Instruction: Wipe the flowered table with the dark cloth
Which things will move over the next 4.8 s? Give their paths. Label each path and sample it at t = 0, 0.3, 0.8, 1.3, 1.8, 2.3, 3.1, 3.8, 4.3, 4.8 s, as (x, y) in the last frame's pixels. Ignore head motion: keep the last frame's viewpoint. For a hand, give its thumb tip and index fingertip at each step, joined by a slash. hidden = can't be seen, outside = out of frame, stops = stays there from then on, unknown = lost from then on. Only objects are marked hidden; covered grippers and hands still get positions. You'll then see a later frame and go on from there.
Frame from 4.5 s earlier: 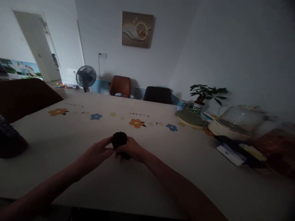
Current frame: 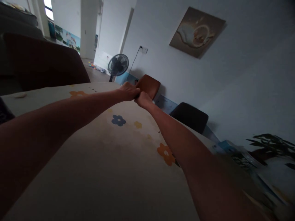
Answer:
dark cloth: (138, 95) (135, 94) (150, 157) outside outside (189, 203) (189, 184) outside outside outside
right hand: (137, 100)/(136, 101) (139, 93)/(137, 93) (150, 158)/(150, 157) outside/(129, 218) outside (185, 194)/(182, 185) (176, 183)/(190, 175) outside outside unknown

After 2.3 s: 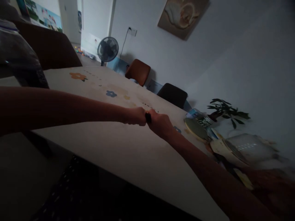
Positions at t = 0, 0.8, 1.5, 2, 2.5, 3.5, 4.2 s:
dark cloth: (148, 117) (146, 108) (134, 126) (153, 133) (166, 141) (151, 138) (137, 137)
left hand: (141, 126)/(140, 122) (151, 105)/(146, 108) (133, 120)/(140, 117) (153, 122)/(157, 120) (157, 122)/(158, 123) (137, 106)/(130, 107) (117, 114)/(111, 112)
right hand: (148, 117)/(148, 116) (144, 113)/(151, 108) (177, 118)/(175, 126) (166, 129)/(162, 130) (182, 133)/(175, 135) (184, 140)/(179, 139) (191, 142)/(185, 144)

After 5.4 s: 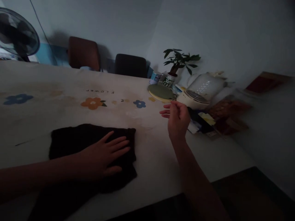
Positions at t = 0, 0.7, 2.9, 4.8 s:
dark cloth: (90, 157) (140, 121) outside (81, 174)
left hand: (121, 169)/(131, 149) (162, 118)/(160, 110) (28, 104)/(21, 100) (87, 201)/(103, 164)
right hand: (172, 102)/(170, 103) (189, 102)/(187, 101) unknown

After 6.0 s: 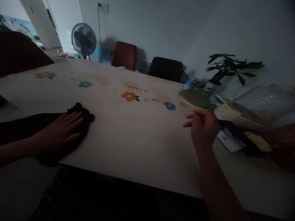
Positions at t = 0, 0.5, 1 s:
dark cloth: (51, 134) (150, 150) (182, 143)
left hand: (79, 134)/(84, 119) (180, 163)/(179, 144) (194, 139)/(198, 131)
right hand: (194, 115)/(193, 112) (201, 114)/(198, 111) (186, 118)/(186, 120)

